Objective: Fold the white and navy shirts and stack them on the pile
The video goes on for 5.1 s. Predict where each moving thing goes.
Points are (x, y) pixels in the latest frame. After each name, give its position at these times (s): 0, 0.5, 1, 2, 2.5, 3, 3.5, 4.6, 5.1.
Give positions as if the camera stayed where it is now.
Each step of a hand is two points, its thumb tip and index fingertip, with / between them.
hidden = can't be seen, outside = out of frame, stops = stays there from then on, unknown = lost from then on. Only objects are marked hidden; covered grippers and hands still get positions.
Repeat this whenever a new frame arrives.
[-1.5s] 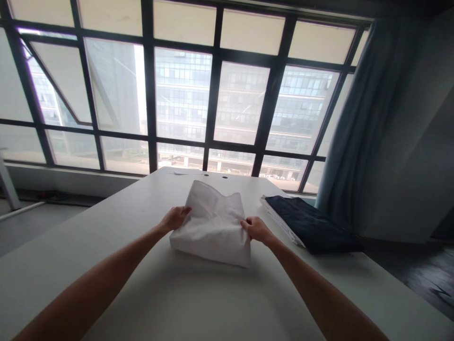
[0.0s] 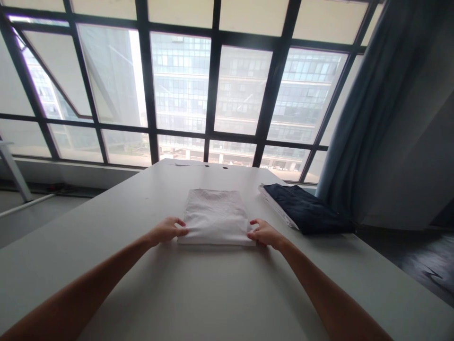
folded white shirt: (216, 217) (216, 217) (216, 219) (216, 237) (219, 243) (218, 244) (218, 245) (209, 224) (218, 236)
left hand: (192, 231)/(186, 228) (192, 229)/(189, 223) (192, 236)/(185, 234) (201, 281)/(209, 248) unknown
right hand: (248, 236)/(249, 225) (249, 233)/(251, 223) (250, 238)/(250, 225) (233, 239)/(237, 236) (235, 235)/(243, 234) (236, 202)/(236, 202) (226, 208)/(227, 201) (218, 219)/(220, 212) (223, 219)/(228, 216)

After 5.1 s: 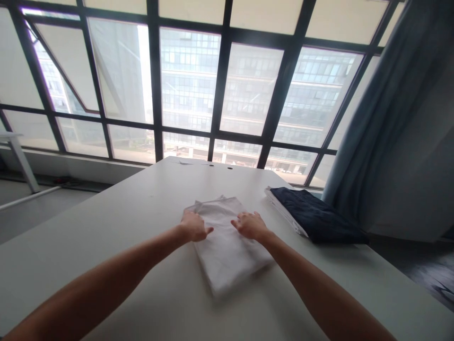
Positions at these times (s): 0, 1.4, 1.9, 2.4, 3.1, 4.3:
folded white shirt: (226, 240) (229, 238) (236, 226) (309, 190) (314, 210) (314, 210)
left hand: (215, 225)/(206, 222) (200, 217)/(195, 208) (193, 210)/(188, 204) (196, 218)/(193, 211) (208, 218)/(204, 209) (169, 294)/(179, 267)
right hand: (230, 222)/(234, 218) (255, 214)/(261, 220) (252, 196)/(254, 200) (330, 167)/(345, 169) (221, 219)/(227, 212) (224, 251)/(226, 236)

